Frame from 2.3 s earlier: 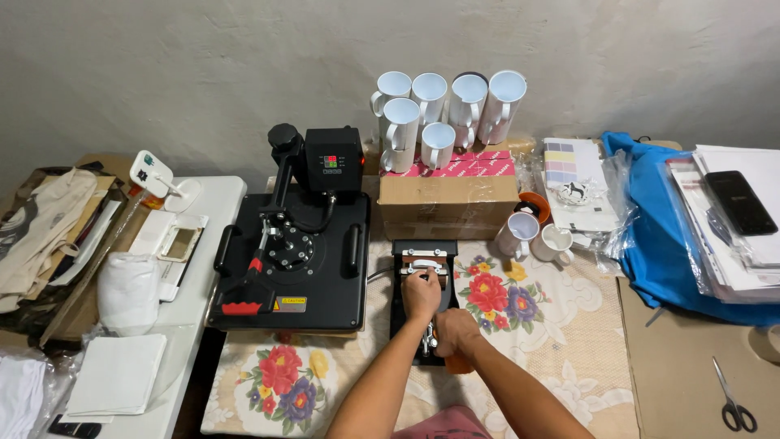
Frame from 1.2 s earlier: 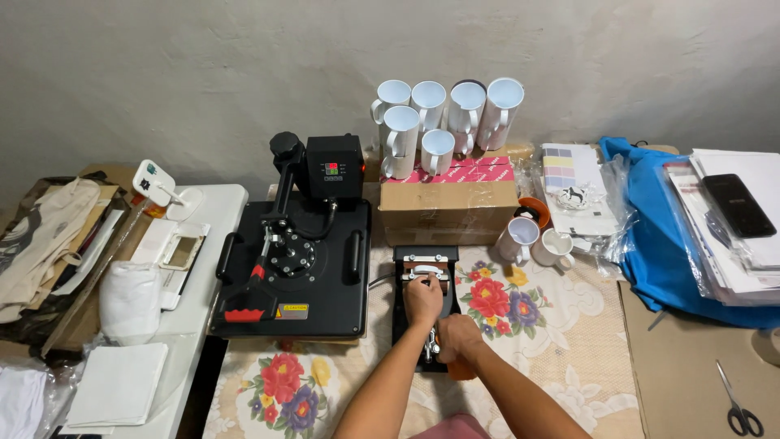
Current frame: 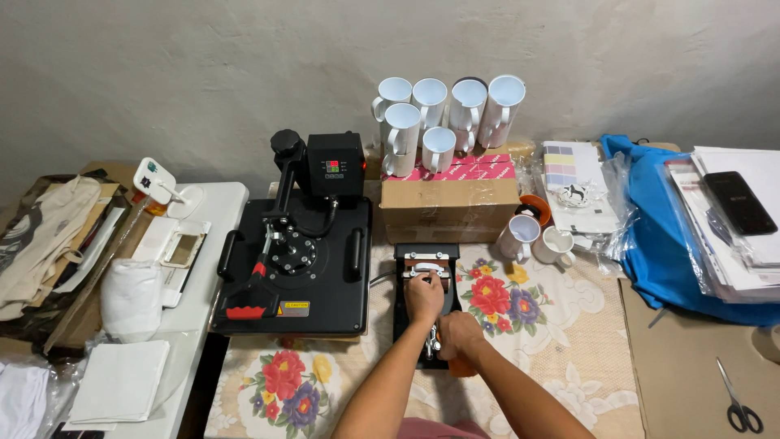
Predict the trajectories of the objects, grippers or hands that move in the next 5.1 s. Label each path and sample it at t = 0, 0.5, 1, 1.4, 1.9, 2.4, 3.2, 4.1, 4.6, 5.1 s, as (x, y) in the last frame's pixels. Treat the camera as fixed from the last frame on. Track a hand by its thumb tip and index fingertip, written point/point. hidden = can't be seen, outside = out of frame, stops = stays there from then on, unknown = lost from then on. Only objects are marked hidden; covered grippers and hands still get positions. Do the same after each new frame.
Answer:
right hand: (444, 349)/(445, 336) (444, 348)/(447, 339) (443, 348)/(449, 337) (443, 348)/(448, 338) (443, 349)/(447, 337) (443, 350)/(446, 338) (443, 349)/(447, 338) (442, 349)/(445, 338) (435, 354)/(437, 325) (462, 352)/(441, 309)

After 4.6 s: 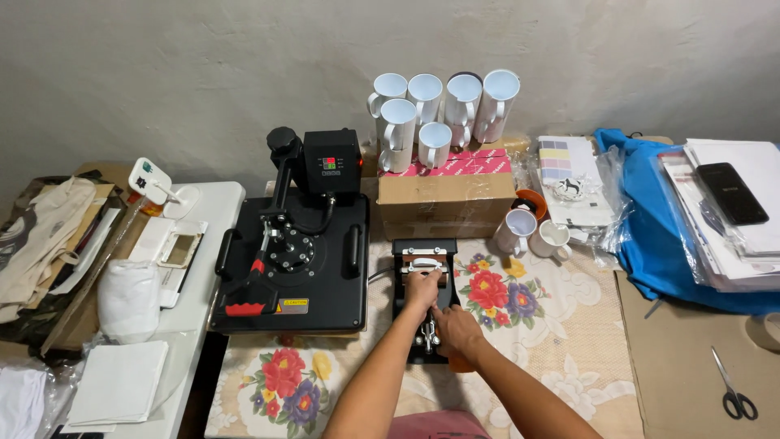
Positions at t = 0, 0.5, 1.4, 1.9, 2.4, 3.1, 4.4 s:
orange mug press lever handle: (459, 360) (460, 346) (446, 319) (449, 347) (439, 336) stops
right hand: (436, 348)/(437, 320) (462, 346)/(441, 304) (437, 341)/(441, 314) (449, 331)/(439, 314) (453, 337)/(433, 311) (451, 341)/(436, 314) (451, 343)/(437, 317)

